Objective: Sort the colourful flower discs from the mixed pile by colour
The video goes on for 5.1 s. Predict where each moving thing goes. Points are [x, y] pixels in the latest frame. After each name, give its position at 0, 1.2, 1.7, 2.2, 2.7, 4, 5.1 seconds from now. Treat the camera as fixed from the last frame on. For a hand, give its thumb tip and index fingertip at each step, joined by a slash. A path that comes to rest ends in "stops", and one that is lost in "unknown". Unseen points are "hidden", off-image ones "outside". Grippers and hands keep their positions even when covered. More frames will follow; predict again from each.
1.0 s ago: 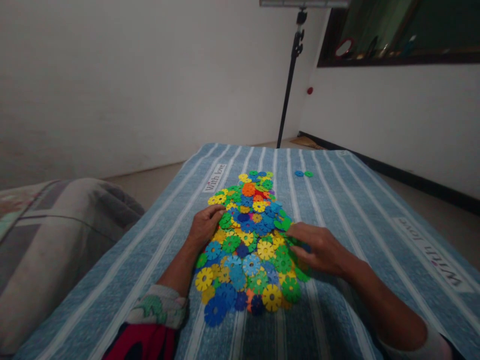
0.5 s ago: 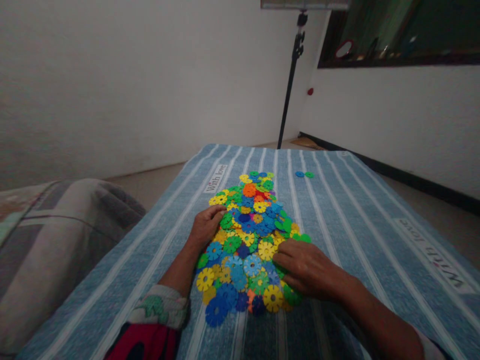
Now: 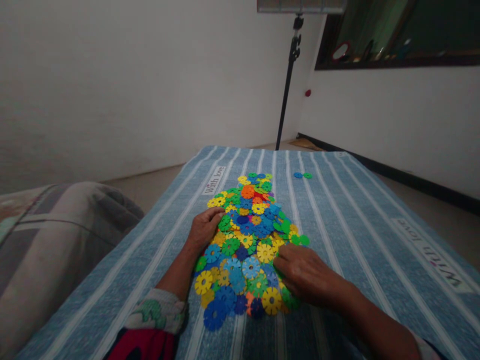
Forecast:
green flower disc: [279, 270] [316, 226] [314, 225] [310, 225] [310, 177] [305, 176] [303, 177]
right hand: [283, 272]/[282, 275] [311, 227]/[311, 224] [318, 234]/[311, 230] [318, 233]/[307, 232] [312, 181]/[306, 175] [306, 179]/[305, 172] [309, 180]/[299, 177]

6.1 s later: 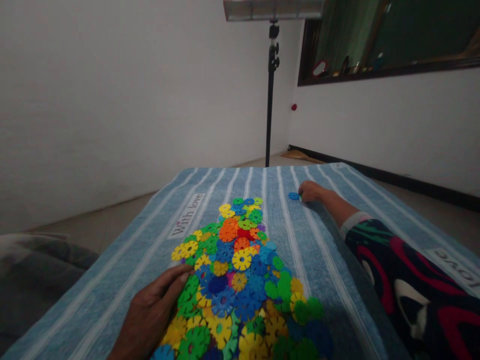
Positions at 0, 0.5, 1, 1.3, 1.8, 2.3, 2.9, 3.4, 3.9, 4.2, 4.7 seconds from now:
blue flower disc: [320, 339] [320, 339] [320, 339] [321, 335] [320, 307] [310, 256] [294, 197] [292, 194] [291, 198] stops
right hand: [305, 200]/[299, 200] [298, 228]/[290, 221] [333, 340]/[325, 337] [337, 343]/[330, 340] [320, 298]/[324, 301] [311, 249]/[310, 252] [301, 206]/[292, 194] [296, 197]/[288, 187] unknown

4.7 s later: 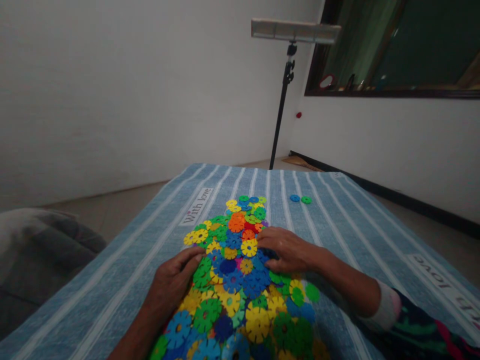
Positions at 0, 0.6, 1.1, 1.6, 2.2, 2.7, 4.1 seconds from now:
blue flower disc: [269, 253] [295, 196] [293, 196] [294, 197] [298, 199] stops
small green flower disc: [313, 293] [313, 293] [313, 293] [313, 293] [313, 293] [314, 291] [324, 303]
right hand: [268, 264]/[260, 258] [298, 199]/[296, 199] [296, 202]/[290, 198] [295, 202]/[290, 199] [312, 221]/[309, 223] [319, 294]/[316, 297] [305, 302]/[312, 310]

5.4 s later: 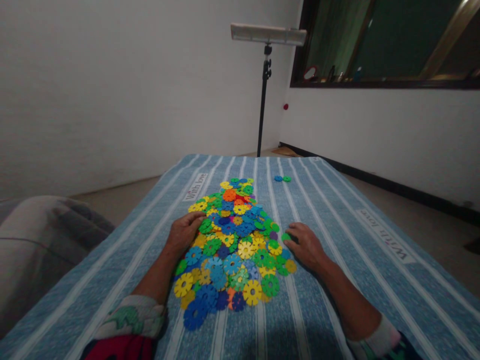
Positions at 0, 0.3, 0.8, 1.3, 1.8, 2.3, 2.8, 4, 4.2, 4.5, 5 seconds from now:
small green flower disc: [287, 237] [285, 236] [276, 226] [276, 228] [277, 228] [277, 228] [280, 228] [289, 226] [289, 226] [278, 225] [271, 227]
right hand: [286, 241]/[283, 239] [286, 234]/[284, 238] [277, 230]/[272, 227] [276, 232]/[274, 231] [277, 232]/[276, 230] [277, 231]/[277, 231] [279, 231]/[280, 231] [284, 230]/[286, 229] [285, 230]/[287, 230] [275, 230]/[274, 226] [269, 231]/[268, 227]

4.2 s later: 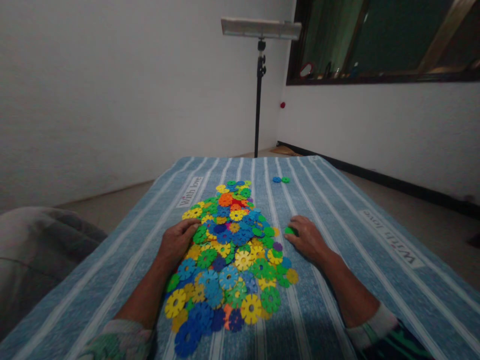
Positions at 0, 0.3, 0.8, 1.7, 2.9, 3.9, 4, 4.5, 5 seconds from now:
small green flower disc: [289, 231] [277, 231] [271, 232] [280, 234] [279, 236] [271, 235] [272, 235] [293, 231] [292, 232]
right hand: [286, 235]/[288, 235] [275, 236]/[274, 232] [269, 237]/[267, 233] [279, 239]/[278, 237] [282, 241]/[283, 240] [276, 239]/[274, 238] [277, 239]/[274, 239] [297, 234]/[294, 234] [293, 239]/[293, 233]

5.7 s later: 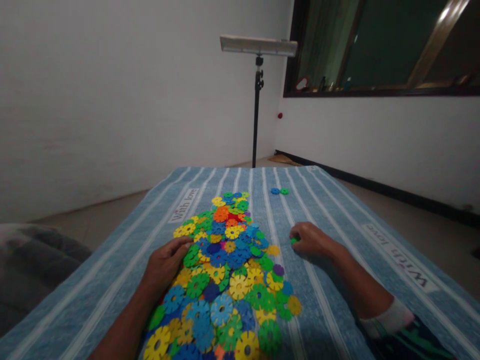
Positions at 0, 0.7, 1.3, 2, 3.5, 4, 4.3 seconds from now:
small green flower disc: [294, 241] [291, 192] stops
right hand: [297, 244]/[294, 245] [293, 195]/[289, 195] unknown

